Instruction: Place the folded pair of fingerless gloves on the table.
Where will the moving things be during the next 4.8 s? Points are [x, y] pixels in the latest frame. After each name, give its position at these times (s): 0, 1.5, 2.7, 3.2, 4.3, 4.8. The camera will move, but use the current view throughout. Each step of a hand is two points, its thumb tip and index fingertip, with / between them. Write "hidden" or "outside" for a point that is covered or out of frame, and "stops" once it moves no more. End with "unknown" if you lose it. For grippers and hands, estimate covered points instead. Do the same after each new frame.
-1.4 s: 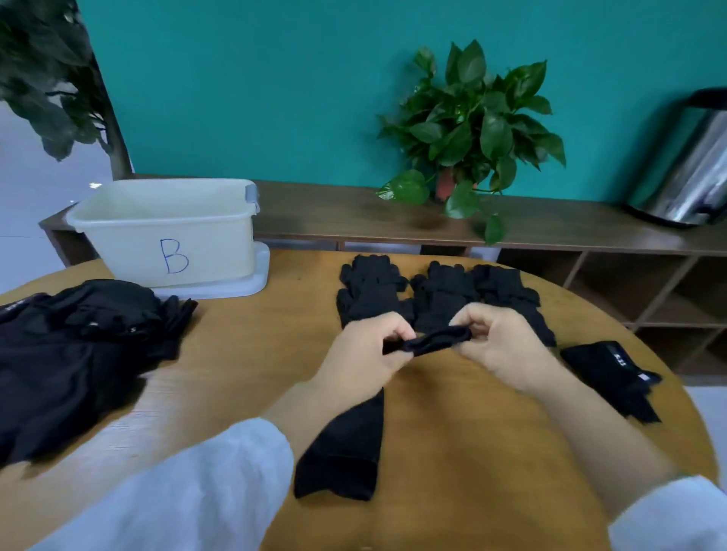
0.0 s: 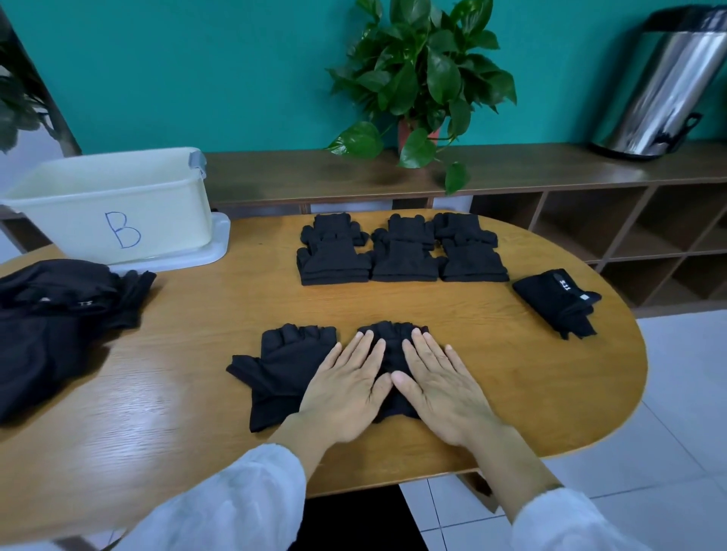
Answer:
black fingerless glove: [393, 366] hidden hidden hidden [399, 390] [399, 390]
black fingerless glove with logo: hidden hidden [50, 257] [20, 225] [251, 299] [366, 277]
left hand: [390, 370]/[382, 333] [22, 275]/[16, 244] [6, 226]/[23, 205] outside [218, 261]/[227, 250] [346, 246]/[351, 239]
right hand: [399, 371]/[404, 333] [58, 276]/[80, 266] [69, 229]/[64, 191] [59, 190]/[48, 171] [257, 259]/[249, 261] [380, 249]/[376, 252]

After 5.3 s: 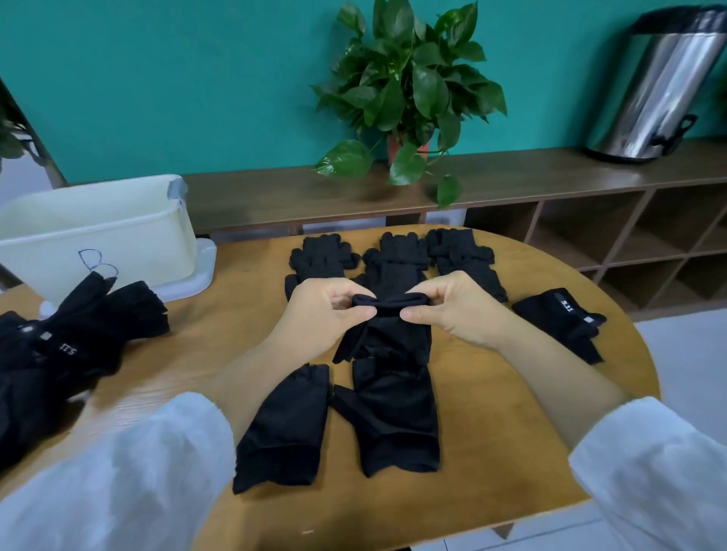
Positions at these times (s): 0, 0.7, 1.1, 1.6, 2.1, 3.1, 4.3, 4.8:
black fingerless glove with logo: [390, 329] [396, 407] [393, 406] [396, 418] [386, 408] [388, 433] [389, 402] [385, 394]
left hand: [369, 311]/[376, 302] [356, 464]/[383, 441] [361, 461]/[385, 445] [392, 387]/[390, 346] [389, 398]/[365, 352] [385, 482]/[366, 434] [362, 382]/[354, 393] [358, 374]/[351, 379]
right hand: [404, 314]/[394, 306] [433, 442]/[407, 427] [437, 451]/[407, 427] [398, 382]/[393, 348] [390, 400]/[395, 354] [398, 491]/[401, 403] [421, 387]/[429, 405] [416, 376]/[428, 379]

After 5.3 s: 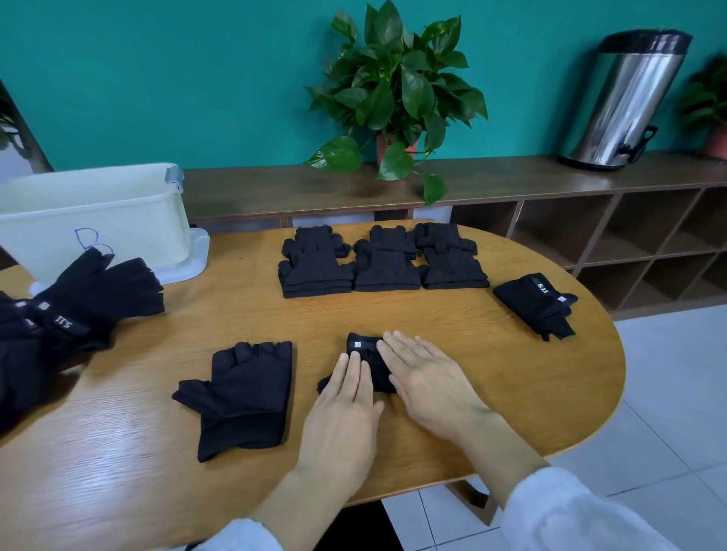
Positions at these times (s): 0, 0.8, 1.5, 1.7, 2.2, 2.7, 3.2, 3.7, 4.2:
black fingerless glove with logo: [368, 361] [460, 345] [472, 313] [472, 311] [478, 304] [480, 312] stops
black fingerless glove with logo: [100, 295] [100, 295] [100, 295] [100, 295] [100, 295] [100, 295] [100, 295] [66, 307] [82, 307]
left hand: [383, 403]/[368, 375] [452, 363]/[460, 322] [477, 339]/[461, 297] [478, 339]/[462, 297] [468, 360]/[452, 315] [253, 366]/[242, 314] [38, 341]/[10, 297] [60, 313]/[44, 303] [33, 304]/[33, 292]
right hand: [395, 370]/[386, 343] [453, 380]/[480, 371] [493, 334]/[484, 326] [487, 338]/[484, 320] [486, 337]/[492, 310] [357, 349]/[368, 323] [156, 323]/[171, 301] [76, 328]/[46, 286] [30, 272]/[47, 273]

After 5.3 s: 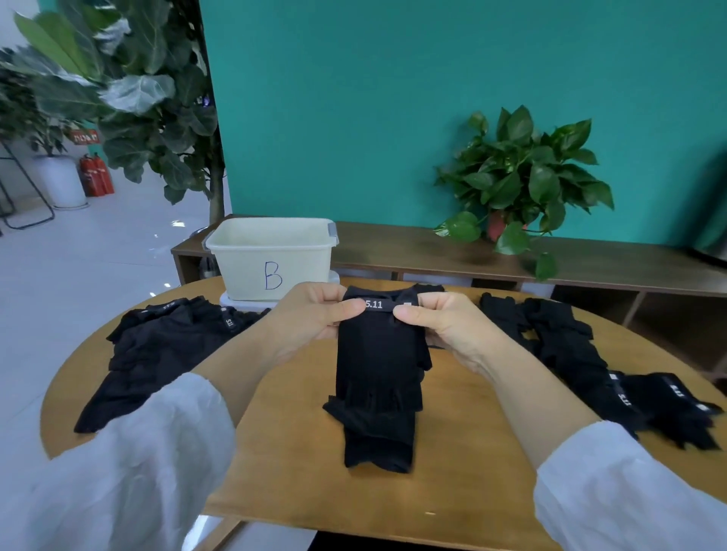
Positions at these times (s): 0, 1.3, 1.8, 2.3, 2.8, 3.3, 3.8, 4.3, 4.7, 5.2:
black fingerless glove with logo: [381, 347] [395, 338] [382, 335] [377, 397] [376, 407] [378, 412] [373, 417] [378, 410] [382, 419] [385, 435]
left hand: [362, 305]/[370, 304] [378, 324]/[380, 317] [363, 323]/[370, 315] [344, 411]/[360, 398] [340, 441]/[359, 424] [339, 382]/[362, 362] [369, 409]/[359, 369] [382, 473]/[375, 409] [371, 467]/[373, 422] [368, 467]/[372, 435]
right hand: [394, 312]/[391, 314] [420, 317]/[421, 318] [405, 322]/[401, 320] [399, 412]/[386, 399] [412, 470]/[392, 439] [416, 393]/[399, 370] [379, 409]/[385, 374] [383, 457]/[384, 408] [386, 480]/[392, 419] [402, 498]/[396, 427]

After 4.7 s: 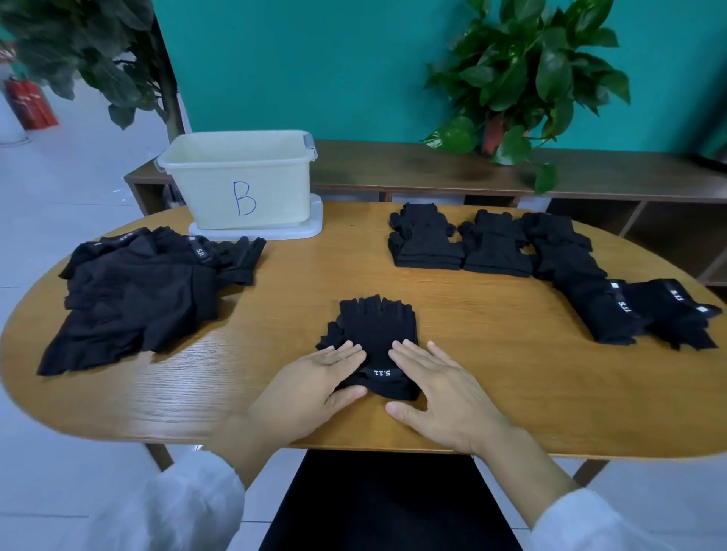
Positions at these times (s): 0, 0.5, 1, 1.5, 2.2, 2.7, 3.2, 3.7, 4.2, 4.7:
black fingerless glove with logo: [376, 341] [380, 357] [386, 326] [383, 323] [402, 334] [495, 331] [541, 299] [543, 298] [536, 296] [536, 296]
left hand: [367, 388]/[366, 345] [363, 389]/[366, 358] [364, 331]/[364, 317] [361, 314]/[351, 312] [407, 371]/[394, 324] [487, 355]/[491, 318] [533, 308]/[529, 285] [533, 307]/[529, 275] [443, 326]/[433, 295] [237, 303]/[232, 278]
right hand: [383, 399]/[386, 341] [400, 415]/[391, 348] [409, 326]/[418, 338] [409, 312]/[428, 307] [426, 371]/[416, 329] [501, 378]/[514, 347] [539, 322]/[549, 316] [546, 329]/[555, 312] [530, 340]/[522, 324] [330, 300]/[328, 283]

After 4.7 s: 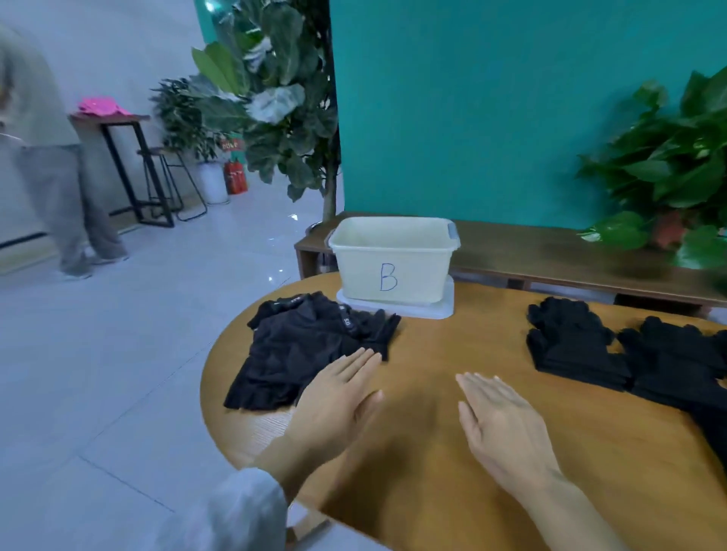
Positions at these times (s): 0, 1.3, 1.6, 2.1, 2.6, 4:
black fingerless glove: hidden [363, 370] [451, 428] [461, 436] [487, 449] [484, 443]
left hand: [383, 388]/[377, 359] [370, 427]/[382, 410] [424, 467]/[454, 456] [466, 446]/[451, 396] [480, 459]/[479, 412] [380, 397]/[379, 364]
right hand: [467, 402]/[466, 382] [408, 379]/[401, 364] [496, 446]/[492, 421] [455, 433]/[460, 394] [478, 456]/[495, 414] [452, 413]/[450, 393]

